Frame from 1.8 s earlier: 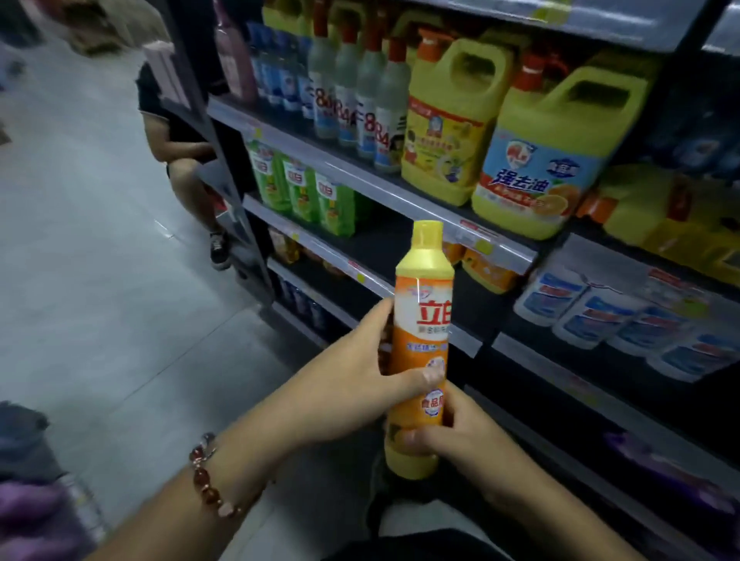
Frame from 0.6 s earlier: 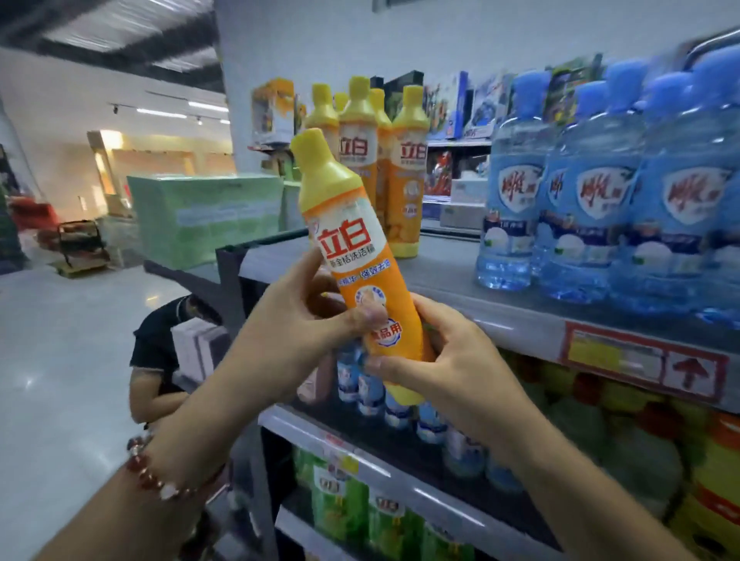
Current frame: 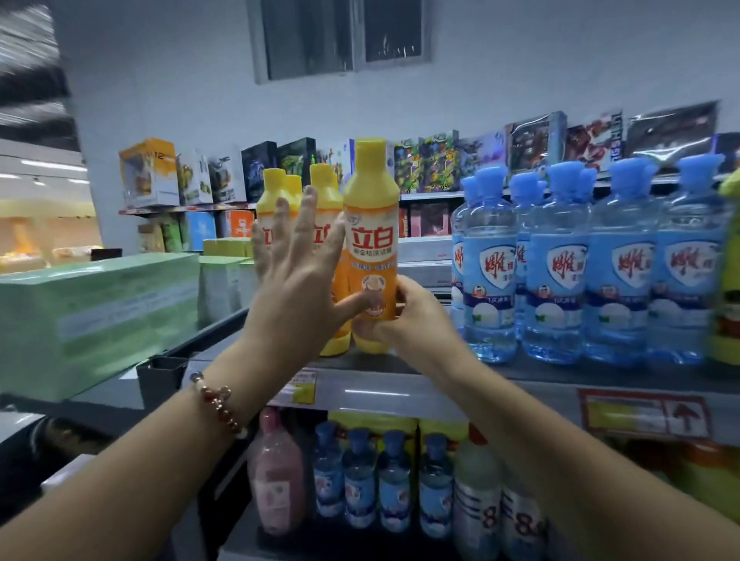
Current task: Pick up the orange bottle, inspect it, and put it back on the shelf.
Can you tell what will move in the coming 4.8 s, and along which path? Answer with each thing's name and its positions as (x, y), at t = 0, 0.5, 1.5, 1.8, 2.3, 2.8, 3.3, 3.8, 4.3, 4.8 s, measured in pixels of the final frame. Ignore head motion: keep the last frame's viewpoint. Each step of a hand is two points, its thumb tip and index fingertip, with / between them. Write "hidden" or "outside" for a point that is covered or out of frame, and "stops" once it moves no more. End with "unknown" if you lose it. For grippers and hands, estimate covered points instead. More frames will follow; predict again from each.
orange dish soap bottle: (371, 245) (371, 261) (375, 282) stops
pink bottle: (275, 474) (275, 474) (275, 474) (275, 474) (261, 534) outside hidden hidden hidden hidden
left hand: (381, 293)/(338, 216) (376, 296)/(341, 226) (214, 560)/(196, 511) outside/(203, 517) (267, 547)/(246, 503) outside unknown
right hand: (351, 324)/(357, 284) (349, 325)/(363, 293) (263, 518)/(268, 500) (247, 462)/(257, 400) (232, 553)/(224, 508) outside unknown

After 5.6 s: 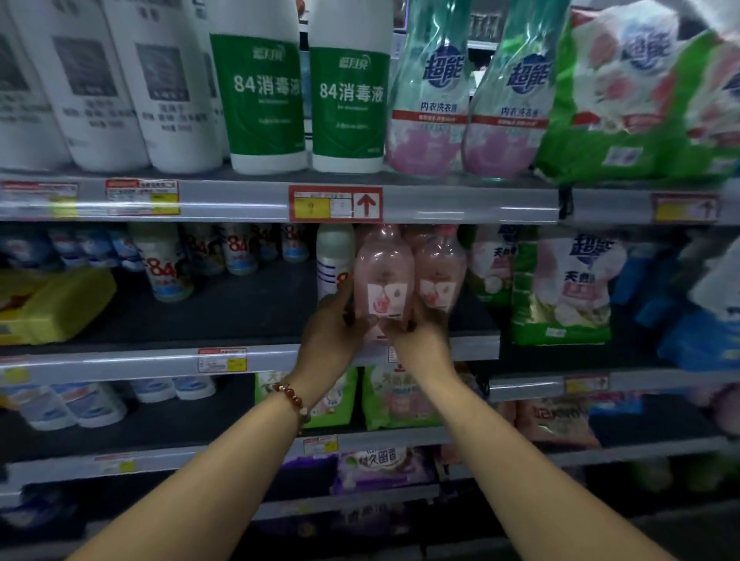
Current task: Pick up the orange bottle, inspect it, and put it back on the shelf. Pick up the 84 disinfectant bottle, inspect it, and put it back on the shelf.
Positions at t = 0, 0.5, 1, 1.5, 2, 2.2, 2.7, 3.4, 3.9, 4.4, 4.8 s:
left hand: (379, 311)/(373, 278) (368, 306)/(360, 273) (318, 359)/(307, 311) outside outside outside outside outside outside outside outside
right hand: (379, 321)/(391, 300) (368, 317)/(384, 295) (338, 371)/(343, 314) outside outside outside outside outside outside outside outside

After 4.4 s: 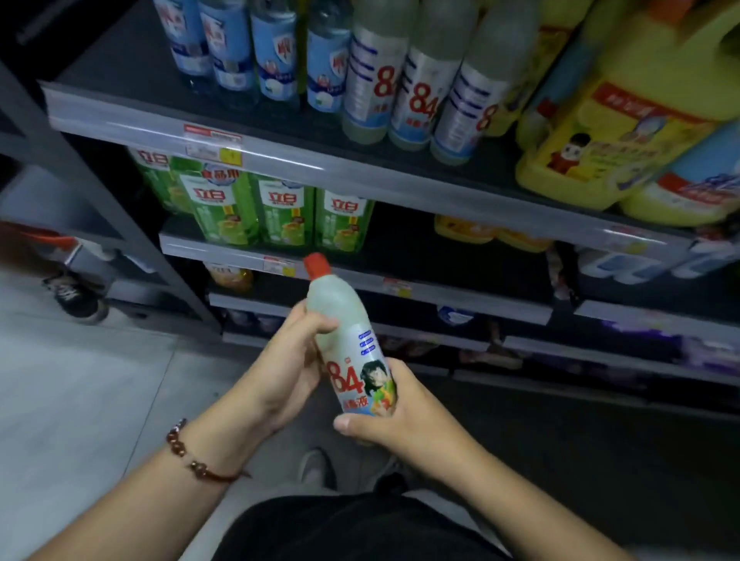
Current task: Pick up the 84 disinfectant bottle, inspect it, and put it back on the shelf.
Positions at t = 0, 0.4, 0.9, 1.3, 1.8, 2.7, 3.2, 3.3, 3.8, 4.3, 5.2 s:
84 disinfectant bottle with red cap: (350, 341) (520, 373) outside outside outside outside outside stops
84 disinfectant bottle with red cap: (483, 83) (483, 83) (483, 83) (483, 83) (483, 83) (483, 83) (483, 83) (483, 83) (483, 83) (483, 83) (482, 65)
left hand: (341, 323)/(351, 307) (546, 398)/(547, 295) outside outside outside outside outside outside outside outside/(724, 352) (447, 216)/(421, 164)
right hand: (331, 427)/(356, 369) (478, 434)/(486, 387) outside outside outside outside outside outside outside outside (449, 114)/(466, 108)

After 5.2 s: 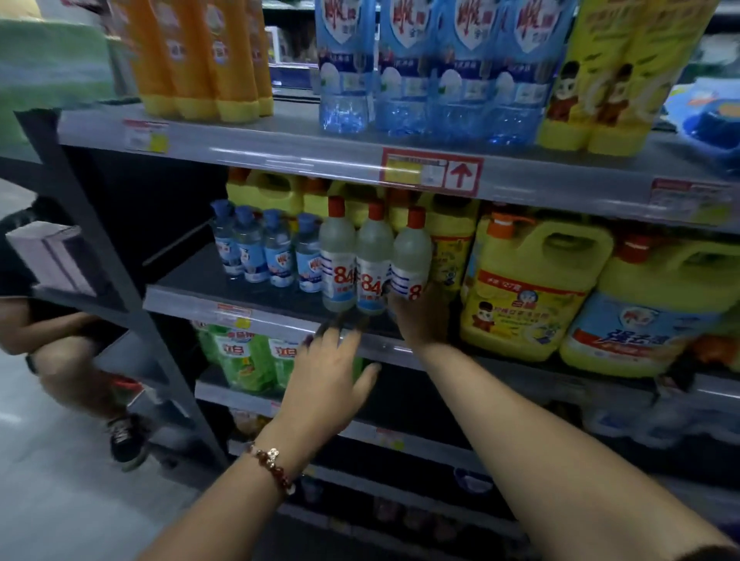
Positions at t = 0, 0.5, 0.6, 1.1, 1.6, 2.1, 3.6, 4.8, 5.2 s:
84 disinfectant bottle with red cap: (409, 261) (309, 314) (305, 354) (319, 446) (560, 507) outside outside outside hidden
left hand: (374, 366)/(357, 328) (315, 311)/(347, 320) (295, 331)/(348, 358) (310, 404)/(355, 433) outside/(537, 438) outside outside outside outside
right hand: (385, 293)/(414, 286) (311, 369)/(350, 343) (300, 413)/(336, 372) (311, 531)/(339, 460) outside/(521, 530) outside outside outside outside

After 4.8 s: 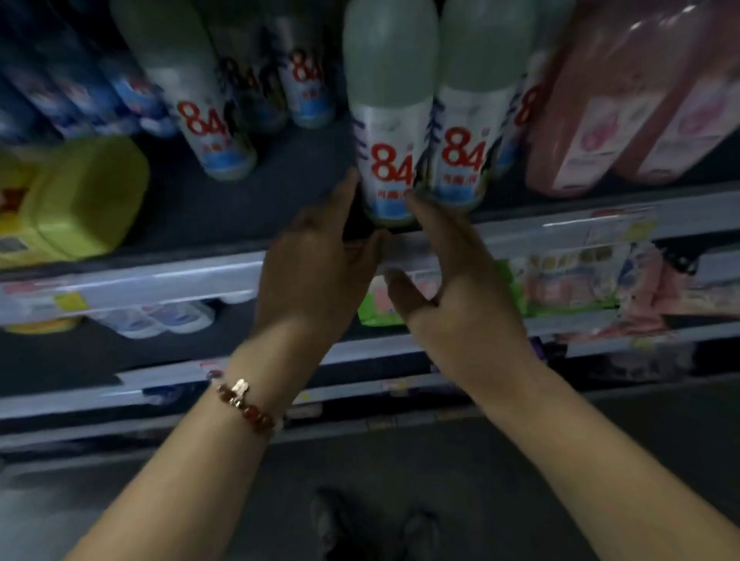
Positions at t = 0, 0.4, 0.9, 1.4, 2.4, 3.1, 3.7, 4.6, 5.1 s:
84 disinfectant bottle with red cap: outside outside outside outside outside outside outside (39, 483) (260, 308)
left hand: (381, 231)/(361, 161) (224, 436)/(190, 388) outside outside outside outside outside outside/(38, 489) (222, 411)/(251, 312)
right hand: (384, 269)/(413, 186) (257, 418)/(256, 332) outside outside outside outside outside outside/(61, 512) (195, 410)/(251, 351)

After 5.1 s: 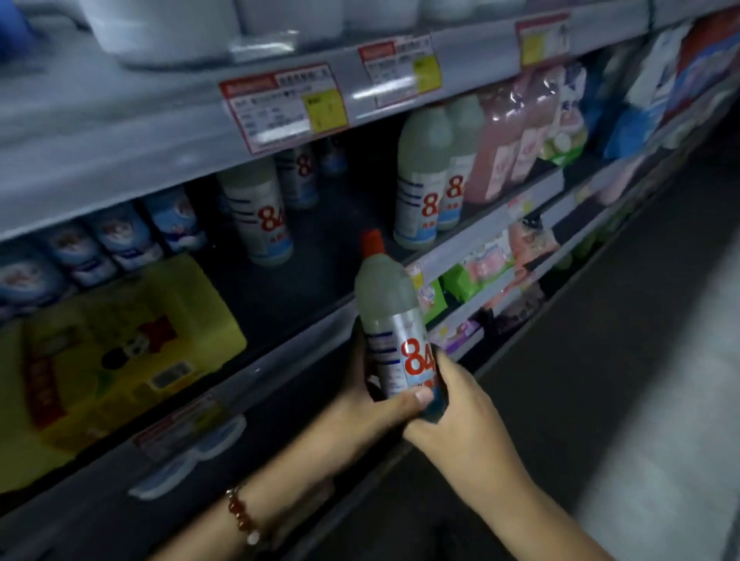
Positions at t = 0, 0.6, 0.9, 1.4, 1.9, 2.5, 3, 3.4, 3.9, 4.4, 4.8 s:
84 disinfectant bottle with red cap: (397, 330) (356, 217) (359, 208) (364, 204) (364, 204) hidden hidden hidden hidden hidden hidden
left hand: (431, 399)/(402, 330) (397, 263)/(362, 225) (392, 243)/(358, 201) (408, 280)/(364, 233) outside unknown
right hand: (400, 421)/(407, 361) (402, 262)/(398, 214) (390, 276)/(404, 205) (414, 295)/(408, 233) outside unknown

